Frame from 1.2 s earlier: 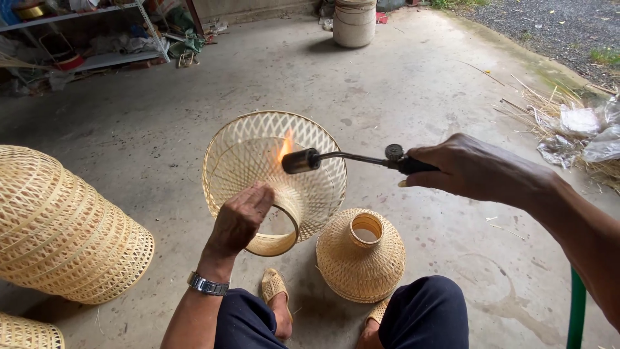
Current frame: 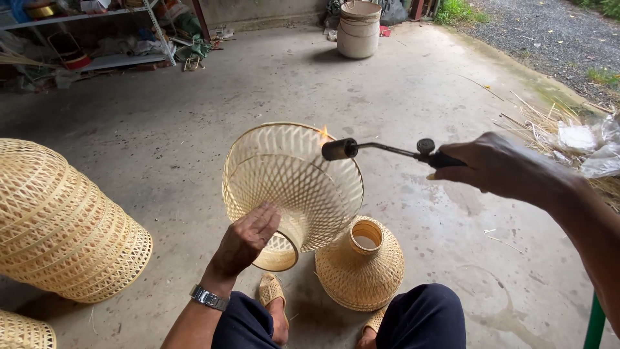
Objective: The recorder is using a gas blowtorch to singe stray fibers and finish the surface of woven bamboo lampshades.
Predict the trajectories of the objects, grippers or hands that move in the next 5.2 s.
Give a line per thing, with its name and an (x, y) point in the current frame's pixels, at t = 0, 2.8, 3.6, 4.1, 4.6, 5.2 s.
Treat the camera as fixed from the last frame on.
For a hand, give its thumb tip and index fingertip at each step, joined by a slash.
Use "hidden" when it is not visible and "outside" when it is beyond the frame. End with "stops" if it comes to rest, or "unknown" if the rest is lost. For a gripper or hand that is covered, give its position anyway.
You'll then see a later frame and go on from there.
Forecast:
gas blowtorch with green hose: (395, 151) (375, 185) (356, 168) (335, 179) (362, 187) (372, 207)
woven bamboo lampshade: (291, 192) (305, 239) (293, 220) (285, 207) (249, 190) (242, 178)
right hand: (433, 178)/(436, 170) (390, 229)/(397, 228) (381, 205)/(390, 209) (362, 223)/(368, 207) (387, 222)/(393, 203) (403, 244)/(411, 232)

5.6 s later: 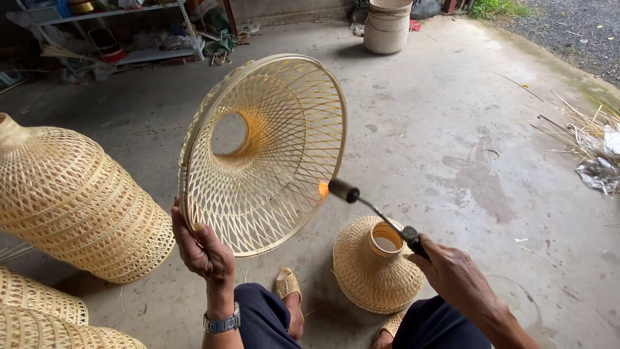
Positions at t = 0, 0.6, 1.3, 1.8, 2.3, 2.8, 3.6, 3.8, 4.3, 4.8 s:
gas blowtorch with green hose: (382, 216) (364, 174) (354, 153) (347, 173) (333, 198) (354, 238) (417, 253) (411, 248) (415, 202) (379, 221)
woven bamboo lampshade: (262, 155) (285, 157) (322, 173) (330, 171) (322, 157) (329, 148) (321, 162) (324, 174) (326, 207) (341, 208)
left hand: (198, 226)/(174, 207) (213, 224)/(191, 207) (242, 212)/(227, 192) (236, 206)/(222, 184) (226, 194)/(214, 175) (188, 198)/(171, 179) (227, 188)/(217, 171) (239, 195)/(229, 176) (263, 214)/(251, 195) (271, 220)/(260, 201)
right hand: (410, 260)/(417, 251) (387, 218)/(395, 204) (380, 203)/(385, 177) (377, 220)/(377, 199) (361, 245)/(368, 240) (391, 276)/(390, 263) (450, 306)/(460, 281) (437, 296)/(440, 272) (431, 253)/(444, 232) (401, 260)/(410, 240)

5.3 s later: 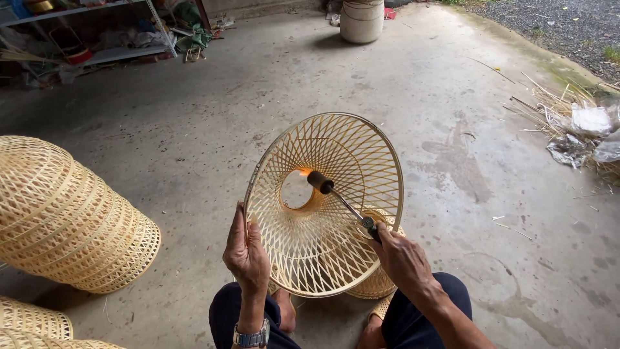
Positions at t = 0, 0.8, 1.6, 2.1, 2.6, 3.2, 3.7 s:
gas blowtorch with green hose: (350, 207) (335, 223) (383, 199) (344, 194) (344, 202) (372, 189) (435, 143)
left hand: (254, 224)/(240, 206) (251, 229)/(240, 211) (242, 234)/(227, 217) (242, 236)/(228, 219) (243, 237)/(228, 219) (230, 234)/(221, 219) (226, 240)/(223, 227)
right hand: (372, 245)/(380, 225) (367, 253)/(371, 245) (404, 242)/(413, 231) (370, 242)/(376, 222) (368, 237)/(376, 224) (396, 248)/(399, 225) (426, 200)/(436, 205)

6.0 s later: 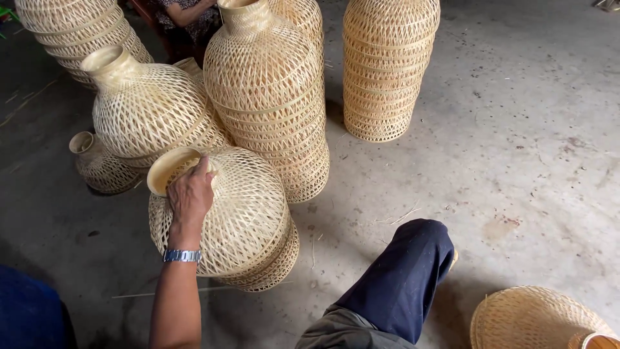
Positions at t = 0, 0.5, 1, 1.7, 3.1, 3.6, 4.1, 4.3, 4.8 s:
gas blowtorch with green hose: hidden hidden hidden outside outside outside outside outside (583, 287)
woven bamboo lampshade: (542, 325) (542, 325) (542, 325) (542, 325) (553, 345) (544, 257) (534, 147) (529, 94) (590, 112)
left hand: (212, 174)/(205, 155) (216, 181)/(208, 167) (227, 182)/(215, 165) (531, 317)/(539, 302) (519, 327)/(521, 312) unknown

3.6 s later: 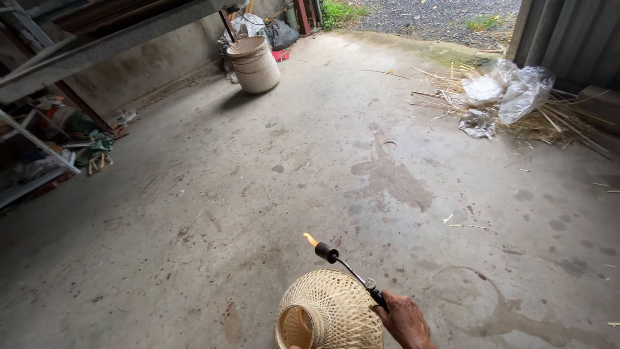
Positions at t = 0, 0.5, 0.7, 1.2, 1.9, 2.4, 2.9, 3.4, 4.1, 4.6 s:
gas blowtorch with green hose: (354, 272) (314, 263) (255, 340) outside outside outside outside outside outside outside
woven bamboo lampshade: (246, 327) outside outside (45, 346) (25, 348) outside outside outside outside outside
right hand: (372, 307)/(385, 305) (340, 308)/(348, 295) outside outside outside outside outside outside outside outside

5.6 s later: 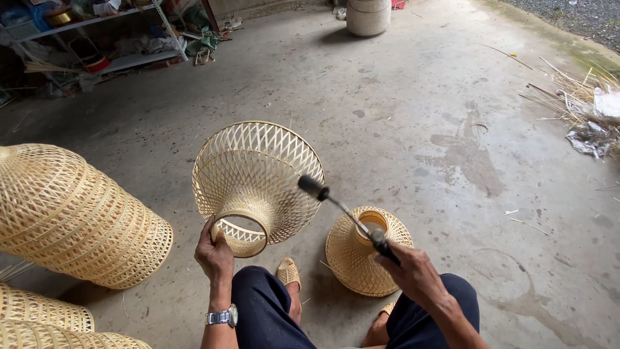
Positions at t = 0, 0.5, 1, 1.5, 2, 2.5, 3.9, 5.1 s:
gas blowtorch with green hose: (351, 215) (371, 203) (361, 214) (338, 240) (363, 219) (370, 220) (371, 174) (402, 190)
woven bamboo lampshade: (257, 186) (252, 188) (254, 191) (254, 190) (249, 190) (247, 192) (306, 233) (286, 189)
left hand: (219, 231)/(211, 217) (203, 234)/(197, 221) (202, 231)/(196, 221) (205, 218)/(200, 214) (208, 218)/(204, 211) (203, 220)/(197, 212) (232, 259)/(229, 249) (239, 229)/(249, 220)
right hand: (378, 262)/(381, 257) (396, 247)/(399, 244) (392, 251)/(396, 248) (380, 278)/(382, 269) (390, 267)/(390, 260) (395, 262)/(399, 257) (377, 219)/(377, 222) (418, 247)/(413, 244)

